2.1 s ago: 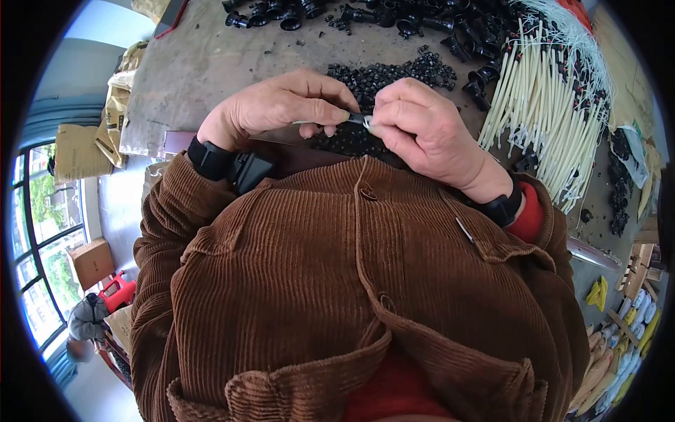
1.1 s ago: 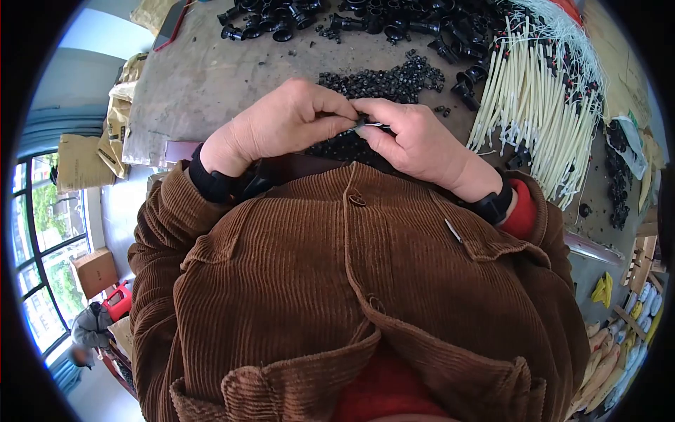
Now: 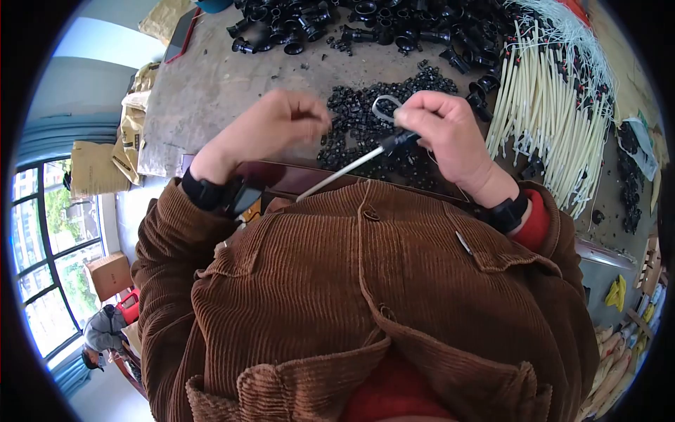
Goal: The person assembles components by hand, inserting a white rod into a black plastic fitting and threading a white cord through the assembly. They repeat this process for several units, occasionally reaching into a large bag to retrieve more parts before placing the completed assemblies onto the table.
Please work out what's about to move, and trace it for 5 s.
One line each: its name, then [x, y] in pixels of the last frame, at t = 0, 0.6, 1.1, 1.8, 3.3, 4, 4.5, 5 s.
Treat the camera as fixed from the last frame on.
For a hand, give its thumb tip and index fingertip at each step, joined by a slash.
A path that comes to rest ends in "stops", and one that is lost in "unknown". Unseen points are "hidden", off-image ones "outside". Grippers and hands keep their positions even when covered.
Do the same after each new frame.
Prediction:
white rod with black fitting and cord: [388, 145] [397, 140] [386, 153] [392, 149] [405, 143] [161, 207] hidden hidden
left hand: [325, 130]/[328, 130] [342, 82]/[343, 74] [385, 117]/[408, 91] [396, 128]/[384, 122] [418, 143]/[426, 140] [164, 209]/[161, 203] [350, 37]/[363, 23] [361, 38]/[365, 19]
right hand: [398, 122]/[396, 127] [405, 107]/[407, 117] [396, 121]/[387, 118] [403, 111]/[398, 113] [481, 60]/[464, 75] [397, 129]/[405, 136] [463, 96]/[467, 104] [565, 108]/[569, 122]

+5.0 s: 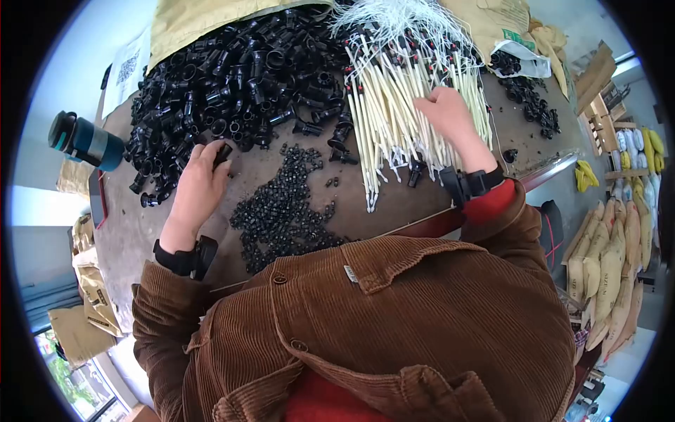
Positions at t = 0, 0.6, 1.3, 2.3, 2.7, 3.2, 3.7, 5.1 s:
black plastic fitting: [221, 155] [236, 194] [232, 204] [245, 208] [247, 216] [250, 226] [245, 220] [242, 210]
white rod with cord: hidden [288, 171] [266, 181] [257, 202] [258, 210] [260, 221] [259, 214] [259, 206]
left hand: [225, 163]/[221, 143] [233, 202]/[242, 183] [238, 214]/[241, 193] [247, 214]/[253, 210] [260, 202]/[263, 204] [254, 236]/[259, 220] [251, 231]/[257, 218] [252, 218]/[245, 202]
right hand: [420, 98]/[432, 106] [311, 117]/[302, 118] [285, 210]/[296, 204] [261, 181]/[260, 186] [267, 210]/[271, 201] [265, 207]/[263, 206] [266, 218]/[256, 213] [273, 201]/[262, 193]

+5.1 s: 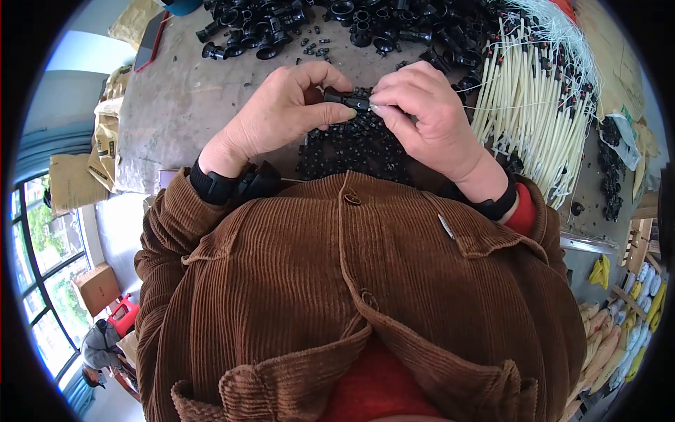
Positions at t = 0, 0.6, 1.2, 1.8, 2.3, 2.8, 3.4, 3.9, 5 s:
black plastic fitting: [340, 98] [345, 97] [363, 106] [367, 128] [361, 121] [373, 124] [377, 127] [375, 123] [368, 127]
white rod with cord: [365, 103] [244, 111] [337, 112] [314, 139] [310, 137] [315, 146] [320, 148] [329, 146] [322, 154]
left hand: [349, 111]/[346, 92] [349, 110]/[351, 97] [348, 104]/[346, 96] [329, 47]/[336, 44] [376, 87]/[367, 101] [340, 96]/[331, 97] [340, 71]/[347, 63] [380, 83]/[396, 61] [375, 119]/[354, 136]
right hand: [385, 107]/[380, 91] [369, 109]/[357, 73] [382, 118]/[377, 97] [380, 114]/[378, 113] [378, 104]/[374, 103] [380, 107]/[377, 109] [384, 103]/[383, 107] [385, 94]/[380, 90] [391, 123]/[388, 117]

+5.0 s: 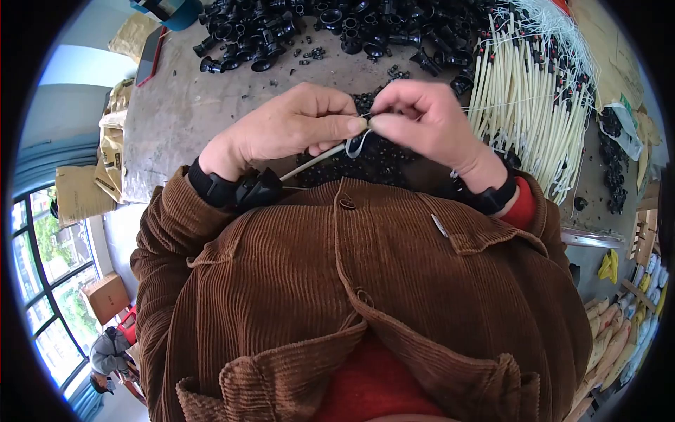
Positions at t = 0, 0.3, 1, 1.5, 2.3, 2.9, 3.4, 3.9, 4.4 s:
black plastic fitting: [356, 134] [344, 114] [374, 125] [379, 121] hidden hidden hidden hidden hidden
white rod with cord: [314, 161] [358, 106] [288, 163] hidden hidden hidden hidden hidden hidden
white rod with cord: hidden hidden hidden hidden hidden [533, 122] [502, 82] [506, 100] [495, 88]
left hand: [362, 125]/[344, 143] [349, 122]/[324, 129] [376, 128]/[355, 138] [380, 116]/[384, 127] [251, 147]/[250, 136] [445, 99]/[457, 85] [423, 130]/[426, 102] [420, 134]/[425, 109] [422, 123]/[431, 97]
right hand: [380, 128]/[377, 122] [414, 85]/[415, 83] [379, 137]/[378, 118] [381, 134]/[380, 118] [545, 136]/[550, 148] [533, 120]/[526, 118] [484, 81]/[472, 76] [454, 108]/[437, 102] [469, 91]/[438, 80]

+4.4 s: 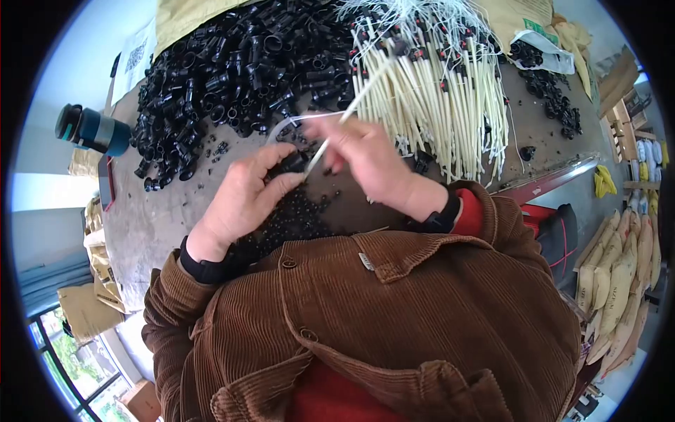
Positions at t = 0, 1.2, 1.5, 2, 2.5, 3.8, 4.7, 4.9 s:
black plastic fitting: [290, 165] [289, 147] [239, 162] [243, 164] [216, 151] [253, 189] [260, 199] [255, 195]
white rod with cord: [348, 114] [313, 126] [255, 148] [262, 149] [224, 135] [270, 179] [279, 190] [191, 220]
left hand: [297, 182]/[297, 156] [302, 167]/[299, 148] [252, 172]/[247, 154] [258, 172]/[246, 149] [219, 165]/[215, 150] [269, 199]/[269, 173] [269, 210]/[271, 185] [266, 206]/[266, 181]
right hand: [319, 135]/[299, 136] [310, 128]/[291, 123] [480, 12]/[446, 8] [260, 135]/[253, 101] [298, 116]/[278, 134] [289, 168]/[286, 168] [292, 183]/[287, 183] [289, 188]/[288, 188]

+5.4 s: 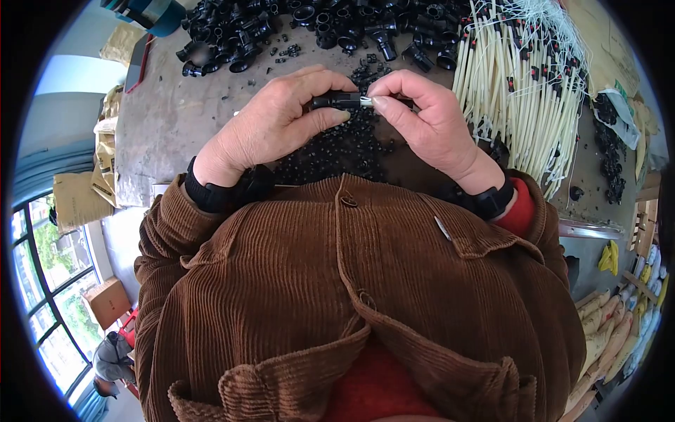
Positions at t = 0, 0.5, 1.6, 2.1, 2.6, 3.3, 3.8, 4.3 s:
black plastic fitting: [333, 101] [337, 101] [347, 98] [350, 116] [356, 131] [361, 140] [382, 121] hidden
white rod with cord: [364, 101] [236, 111] [246, 114] [318, 123] [309, 141] [316, 151] [327, 148] hidden
left hand: [341, 119]/[352, 91] [346, 117]/[353, 86] [359, 116]/[355, 89] [347, 89]/[346, 88] [355, 59]/[338, 82] [373, 88]/[348, 102] [376, 67]/[365, 75] [379, 61]/[376, 53]
right hand: [378, 104]/[374, 101] [372, 108]/[362, 84] [374, 107]/[364, 83] [373, 120]/[364, 107] [375, 127]/[372, 113] [374, 128]/[374, 125] [386, 99]/[383, 103] unknown

